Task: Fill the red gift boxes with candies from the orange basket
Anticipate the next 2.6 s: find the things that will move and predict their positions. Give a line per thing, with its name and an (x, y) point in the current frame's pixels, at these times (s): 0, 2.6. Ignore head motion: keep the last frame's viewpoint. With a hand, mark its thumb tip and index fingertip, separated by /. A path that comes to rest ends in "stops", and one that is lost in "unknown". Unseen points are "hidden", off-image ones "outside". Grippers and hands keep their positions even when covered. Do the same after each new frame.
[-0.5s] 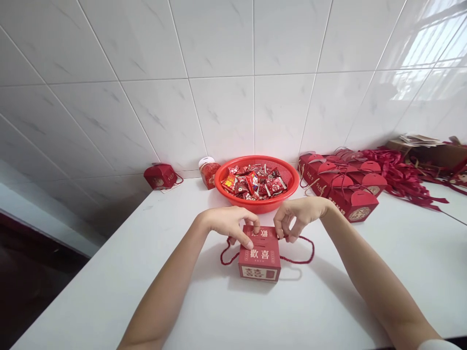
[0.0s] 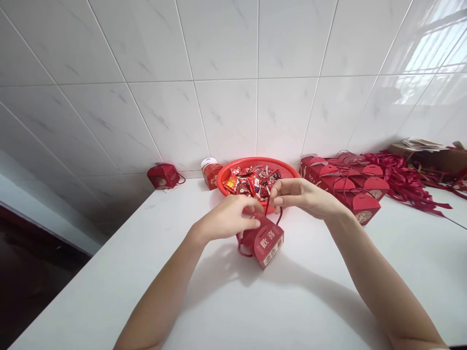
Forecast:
red gift box with white characters: (266, 242) (384, 206)
left hand: (261, 225)/(262, 216) (247, 193)/(244, 204)
right hand: (273, 203)/(275, 200) (384, 163)/(394, 171)

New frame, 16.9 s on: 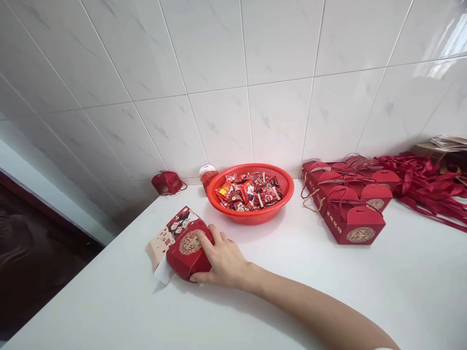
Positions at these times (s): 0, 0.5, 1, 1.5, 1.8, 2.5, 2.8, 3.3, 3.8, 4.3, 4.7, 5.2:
red gift box with gold emblem: (190, 250) (188, 252) (200, 240) (199, 217) (191, 219) stops
red gift box with gold emblem and cord: hidden hidden (147, 258) (169, 233) (172, 247) (229, 254) (232, 257) (233, 267) (245, 251) stops
right hand: (190, 286)/(196, 237) (190, 287)/(194, 238) (200, 269)/(206, 227) (195, 243)/(198, 211) (163, 277)/(162, 238) (245, 252)/(235, 227) (245, 265)/(243, 234) (244, 274)/(246, 243) (269, 217)/(271, 216) (262, 209)/(257, 199) (262, 178)/(262, 182) (258, 178)/(262, 180)

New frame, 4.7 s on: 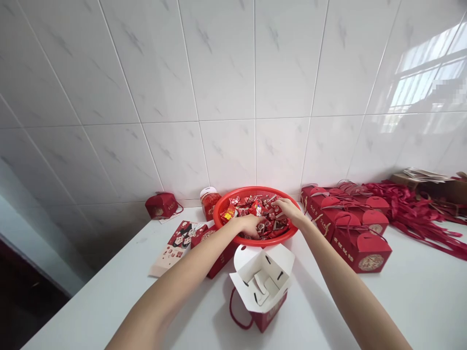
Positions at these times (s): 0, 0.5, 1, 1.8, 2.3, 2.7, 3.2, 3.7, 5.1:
red gift box with gold emblem and cord: (263, 288) (263, 288) (263, 288) (263, 288) (263, 288) (263, 288) (263, 288) (263, 296) (290, 302)
red patterned candy packet: hidden hidden hidden (257, 221) (251, 232) (256, 274) (262, 307) (262, 307) hidden
red and white candy packet: hidden (275, 200) (276, 200) (280, 198) (288, 204) (278, 218) (255, 295) (255, 295) hidden
left hand: (257, 241)/(267, 221) (260, 233)/(269, 231) (266, 240)/(265, 235) (265, 212)/(263, 214) (269, 222)/(265, 222) (273, 252)/(275, 253) (247, 264)/(248, 255) (232, 304)/(243, 269) (298, 299)/(295, 284)
right hand: (271, 203)/(271, 206) (269, 203)/(272, 204) (272, 202)/(274, 204) (275, 196)/(274, 199) (281, 202)/(279, 204) (271, 219)/(269, 219) (262, 252)/(264, 246) (281, 283)/(281, 250) (279, 307)/(290, 264)

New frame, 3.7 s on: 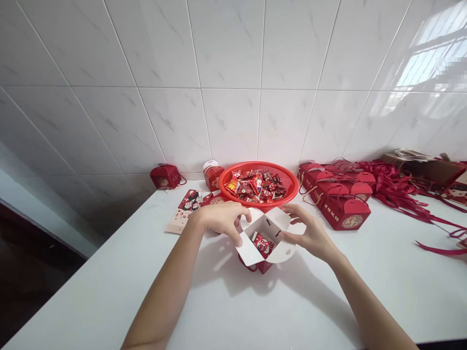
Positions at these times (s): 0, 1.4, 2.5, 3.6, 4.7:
red gift box with gold emblem: (212, 203) (212, 203) (212, 203) (222, 215) (266, 247)
red gift box with gold emblem and cord: (263, 242) (286, 244) (381, 211) stops
left hand: (240, 245)/(247, 224) (292, 241)/(289, 234) (301, 259)/(301, 258) (204, 209)/(201, 210) (258, 217)/(257, 212)
right hand: (280, 231)/(280, 209) (276, 249)/(287, 220) (380, 197)/(394, 193) (326, 217)/(328, 206) (264, 237)/(265, 240)

